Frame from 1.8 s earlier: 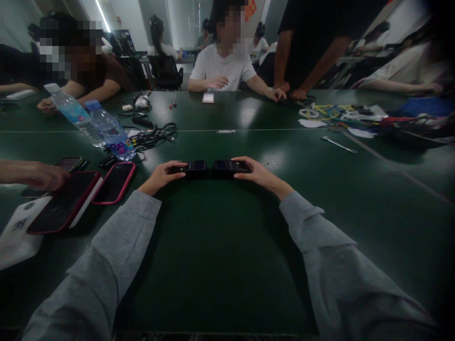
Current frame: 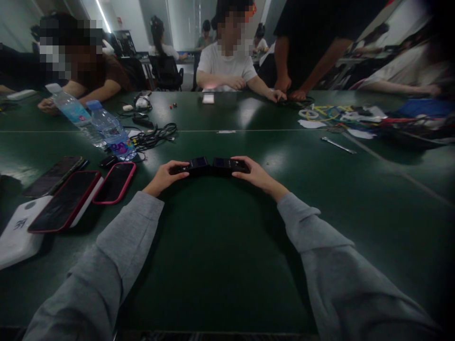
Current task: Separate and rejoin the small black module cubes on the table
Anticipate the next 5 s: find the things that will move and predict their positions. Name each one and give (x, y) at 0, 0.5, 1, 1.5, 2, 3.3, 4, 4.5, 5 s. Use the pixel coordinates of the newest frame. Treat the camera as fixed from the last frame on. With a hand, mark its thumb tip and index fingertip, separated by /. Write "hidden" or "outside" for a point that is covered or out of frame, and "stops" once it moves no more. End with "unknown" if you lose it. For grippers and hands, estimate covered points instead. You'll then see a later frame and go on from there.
black plastic module casing: (194, 168) (196, 170) (195, 168) (191, 163) (203, 165) (204, 166) (204, 167) (198, 164) (199, 164)
black plastic module casing: (230, 167) (230, 169) (230, 166) (230, 163) (222, 165) (218, 166) (218, 166) (223, 164) (225, 164)
left hand: (188, 175)/(187, 164) (187, 178)/(189, 167) (188, 175)/(189, 164) (188, 172)/(188, 159) (205, 184)/(204, 161) (207, 185)/(207, 162) (213, 180)/(214, 158) (210, 176)/(207, 162) (207, 176)/(204, 159)
right hand: (235, 174)/(233, 159) (236, 176)/(233, 160) (234, 174)/(233, 159) (232, 171)/(236, 157) (221, 175)/(225, 156) (216, 182)/(222, 155) (217, 181)/(215, 160) (221, 178)/(219, 159) (222, 175)/(223, 159)

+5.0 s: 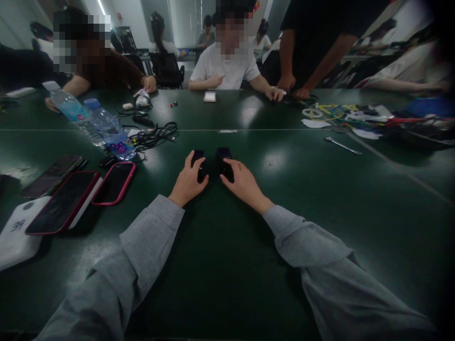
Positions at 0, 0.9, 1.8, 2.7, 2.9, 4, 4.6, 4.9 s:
black plastic module casing: (199, 165) (200, 159) (177, 154) (188, 160) stops
black plastic module casing: (225, 165) (226, 164) (225, 164) (236, 160) (237, 160) (232, 151) (220, 161) (221, 161)
left hand: (207, 177)/(204, 159) (205, 172)/(211, 159) (185, 159)/(185, 151) (194, 170)/(196, 163) (194, 170)/(196, 164) (195, 169)/(195, 159) stops
right hand: (223, 176)/(224, 160) (225, 176)/(226, 159) (225, 176)/(226, 159) (238, 171)/(238, 155) (238, 170)/(240, 155) (228, 165)/(233, 143) (215, 170)/(223, 154) (215, 174)/(220, 157)

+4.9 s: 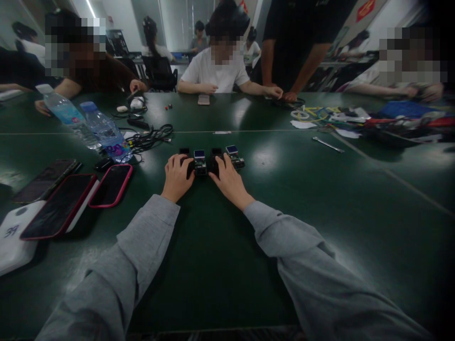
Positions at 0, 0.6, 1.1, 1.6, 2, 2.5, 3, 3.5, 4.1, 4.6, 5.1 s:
small circuit board with screen: (235, 156) (235, 156) (235, 156) (235, 156) (235, 156) (235, 156) (232, 154) (231, 157) (225, 159) stops
left hand: (192, 171)/(194, 160) (204, 177)/(194, 156) (198, 174)/(196, 158) (197, 175)/(196, 159) (198, 175)/(197, 160) (198, 174)/(197, 160) (191, 163)/(190, 155) (178, 159)/(177, 155) (180, 162)/(180, 155) stops
right hand: (212, 173)/(217, 157) (216, 172)/(213, 159) (213, 175)/(209, 160) (213, 174)/(208, 161) (211, 176)/(208, 160) (211, 176)/(208, 161) (231, 162)/(225, 153) (235, 160)/(234, 152) (227, 164)/(225, 155) stops

